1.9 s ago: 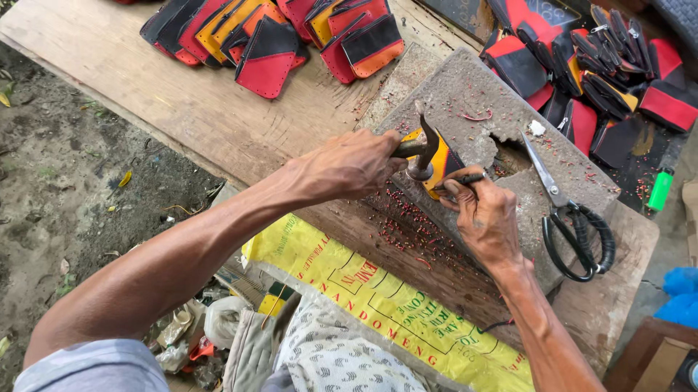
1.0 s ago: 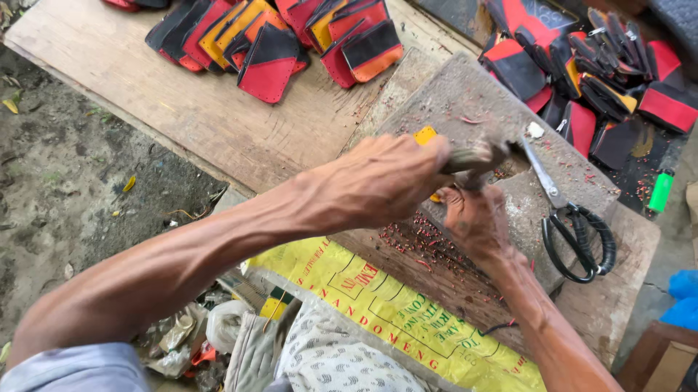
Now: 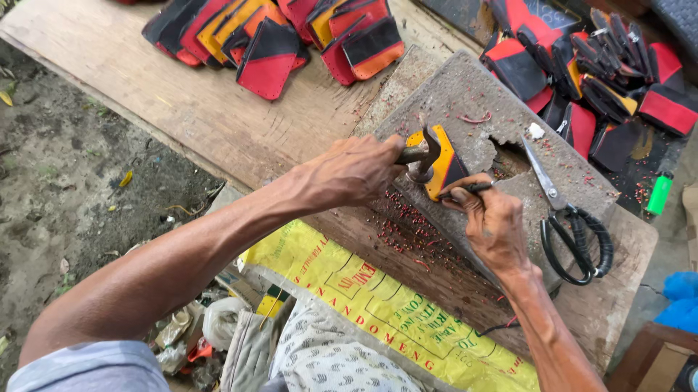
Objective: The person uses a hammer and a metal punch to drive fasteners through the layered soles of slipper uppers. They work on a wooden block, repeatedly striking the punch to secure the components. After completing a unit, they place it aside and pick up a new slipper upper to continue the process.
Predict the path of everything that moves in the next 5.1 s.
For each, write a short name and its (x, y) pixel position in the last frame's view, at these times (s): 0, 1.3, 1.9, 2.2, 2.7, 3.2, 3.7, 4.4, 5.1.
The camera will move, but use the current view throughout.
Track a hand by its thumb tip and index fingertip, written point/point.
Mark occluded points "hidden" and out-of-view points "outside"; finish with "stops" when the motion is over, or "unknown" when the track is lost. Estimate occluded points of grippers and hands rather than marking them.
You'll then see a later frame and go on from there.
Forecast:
claw hammer with metal handle: (395, 157) (500, 101) (384, 147) (383, 148) (375, 152) (379, 105) (410, 108) (429, 145) (384, 149)
thin metal punch: (469, 188) (449, 184) (449, 153) (458, 165) (460, 166) (454, 166) (448, 165) (456, 163) (464, 162)
yellow and black leather piece with red-striped back: (441, 163) (442, 183) (446, 153) (447, 160) (452, 154) (448, 153) (447, 159) (449, 157) (451, 154)
left hand: (400, 169)/(386, 158) (491, 160)/(485, 142) (395, 156)/(378, 152) (408, 156)/(387, 152) (389, 160)/(387, 152) (392, 124)/(365, 121) (432, 124)/(393, 123) (465, 141)/(453, 135) (378, 157)/(375, 157)
right hand: (457, 186)/(455, 187) (441, 186)/(446, 187) (437, 149)/(440, 163) (448, 157)/(445, 164) (451, 162)/(445, 168) (443, 165)/(441, 167) (435, 165)/(436, 166) (431, 169)/(433, 166) (456, 162)/(451, 167)

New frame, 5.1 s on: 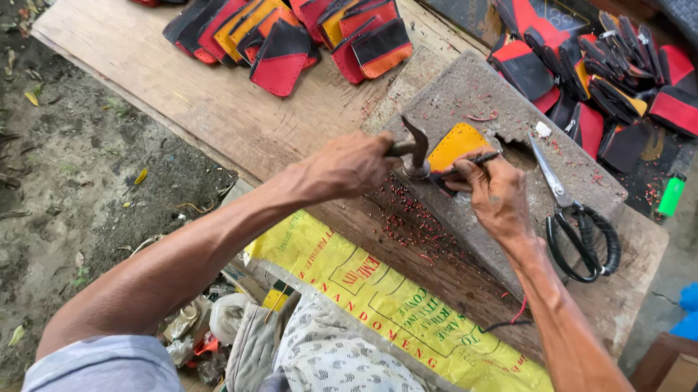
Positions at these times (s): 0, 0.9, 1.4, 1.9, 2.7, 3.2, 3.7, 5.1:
claw hammer with metal handle: (390, 149) (504, 26) (415, 151) (400, 156) (393, 150) (468, 138) (537, 91) (383, 163)
thin metal punch: (469, 163) (457, 166) (457, 171) (471, 166) (464, 179) (468, 176) (465, 172) (583, 140)
yellow and black leather piece with red-striped back: (456, 156) (456, 156) (461, 159) (460, 160) (458, 161) (460, 175) hidden (440, 156)
left hand: (385, 157)/(382, 158) (512, 68)/(514, 57) (419, 160)/(399, 161) (408, 167)/(410, 161) (402, 161)/(390, 158) (489, 151)/(462, 143) (531, 134)/(518, 110) (384, 175)/(369, 169)
right hand: (461, 163)/(457, 168) (444, 167)/(449, 169) (449, 169)/(450, 167) (461, 164)/(459, 168) (459, 177)/(455, 178) (456, 175)/(458, 177) (454, 181)/(453, 186) (577, 133)/(572, 135)

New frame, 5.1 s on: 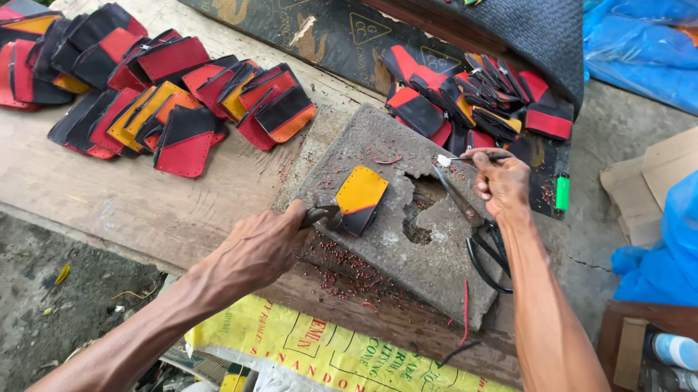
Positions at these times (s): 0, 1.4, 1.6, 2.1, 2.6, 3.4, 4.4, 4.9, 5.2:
claw hammer with metal handle: (305, 217) (310, 200) (310, 200) (307, 198) (357, 188) (358, 187) (317, 203) stops
thin metal punch: (480, 158) (382, 202) (381, 202) (378, 206) (373, 211) (373, 212) (391, 195) (377, 199) (376, 199)
left hand: (307, 228)/(292, 225) (308, 214)/(295, 207) (308, 214)/(294, 206) (304, 212)/(294, 208) (362, 196)/(338, 193) (371, 202)/(347, 197) (314, 219)/(304, 211) stops
right hand: (474, 153)/(471, 155) (372, 207)/(370, 206) (371, 206)/(369, 205) (371, 208)/(368, 210) (367, 208)/(367, 212) (364, 211)/(365, 212) (376, 197)/(378, 201) (367, 203)/(366, 204) (366, 204)/(365, 204)

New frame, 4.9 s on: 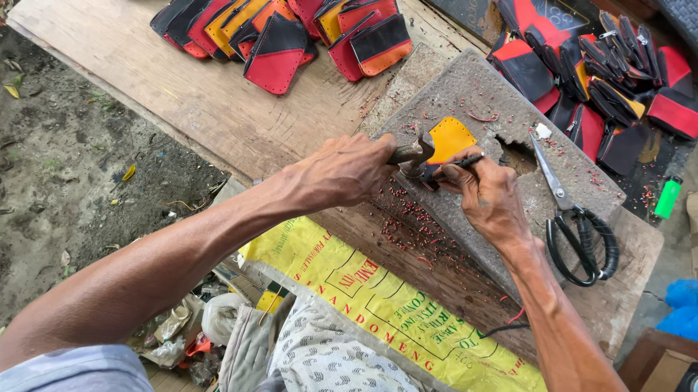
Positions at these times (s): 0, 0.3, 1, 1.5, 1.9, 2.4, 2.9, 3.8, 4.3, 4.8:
claw hammer with metal handle: (390, 156) (392, 155) (455, 129) (503, 75) (424, 145) (370, 179) (376, 175) (376, 175) (369, 190) (368, 147)
thin metal punch: (462, 162) (461, 163) (453, 164) (449, 167) (467, 173) (487, 181) (487, 185) (487, 191) (580, 121) (558, 103)
yellow and black leather piece with red-striped back: (447, 150) (447, 150) (451, 153) (454, 155) (458, 150) (493, 139) (454, 147) (286, 70) (291, 74) (291, 74)
black leather piece with red end band: (522, 69) (522, 69) (522, 69) (522, 69) (522, 69) (522, 69) (522, 69) (522, 69) (522, 69) (545, 83)
left hand: (395, 168)/(381, 158) (394, 167)/(380, 161) (482, 141)/(453, 134) (501, 115)/(476, 97) (432, 155)/(413, 151) (410, 186)/(415, 143) (468, 163)/(456, 148) (293, 80)/(263, 29) (399, 192)/(400, 157) (399, 158)/(412, 140)
right hand: (451, 165)/(448, 166) (449, 165)/(446, 166) (441, 170)/(451, 178) (437, 171)/(441, 172) (440, 168)/(446, 166) (536, 164)/(535, 153) (489, 174)/(482, 158) (494, 177)/(479, 189) (566, 120)/(574, 117) (531, 107)/(557, 96)

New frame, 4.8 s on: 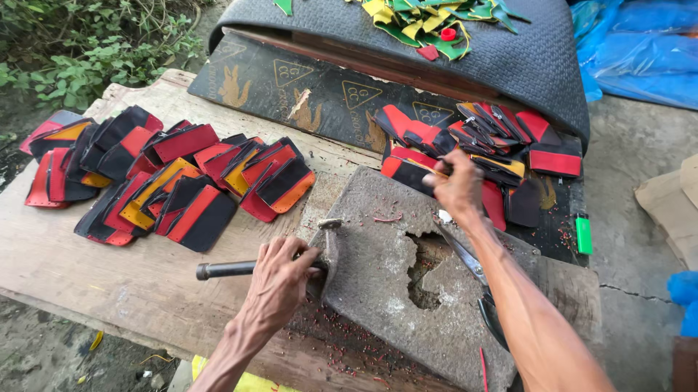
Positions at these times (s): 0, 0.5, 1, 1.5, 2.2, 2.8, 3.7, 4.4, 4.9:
claw hammer with metal handle: (278, 268) (260, 264) stops
thin metal punch: (443, 170) (473, 181) (485, 175) (435, 251) (418, 295) (482, 209) (475, 212) (465, 238) (415, 270)
black leather piece with red end band: (412, 171) (442, 189) (415, 223) (365, 287) (337, 319) (325, 305) (341, 314) (360, 300) (351, 300)
left hand: (311, 268)/(318, 248) (349, 283)/(345, 251) (318, 283)/(344, 261) (378, 247)/(377, 230) (363, 268)/(364, 246) (340, 288)/(343, 258) (359, 285)/(356, 245) (377, 272)/(357, 250) (351, 290)/(360, 257)
right hand: (423, 178)/(440, 164) (462, 187)/(466, 172) (464, 181)/(481, 172) (433, 259)/(416, 268) (387, 296)/(391, 290) (483, 202)/(478, 202) (468, 207)/(468, 203) (468, 236)/(462, 238) (412, 264)/(409, 266)

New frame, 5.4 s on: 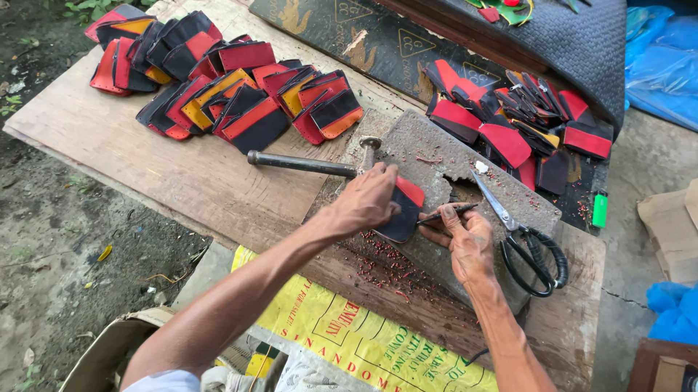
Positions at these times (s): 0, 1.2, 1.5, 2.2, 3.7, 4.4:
thin metal punch: (447, 213) (458, 213) (467, 197) (469, 190) (509, 171) (463, 212)
black leather piece with red end band: (400, 209) (416, 223) (417, 217) (429, 214) (403, 219) (407, 216)
left hand: (397, 209)/(392, 175) (416, 203)/(412, 198) (415, 203)/(413, 198) (394, 205)/(409, 198) (379, 235)/(408, 201) (379, 224)/(411, 196)
right hand: (448, 209)/(442, 213) (430, 217)/(433, 211) (444, 199)/(443, 198) (453, 198)/(451, 197) (504, 167)/(507, 165) (449, 213)/(456, 207)

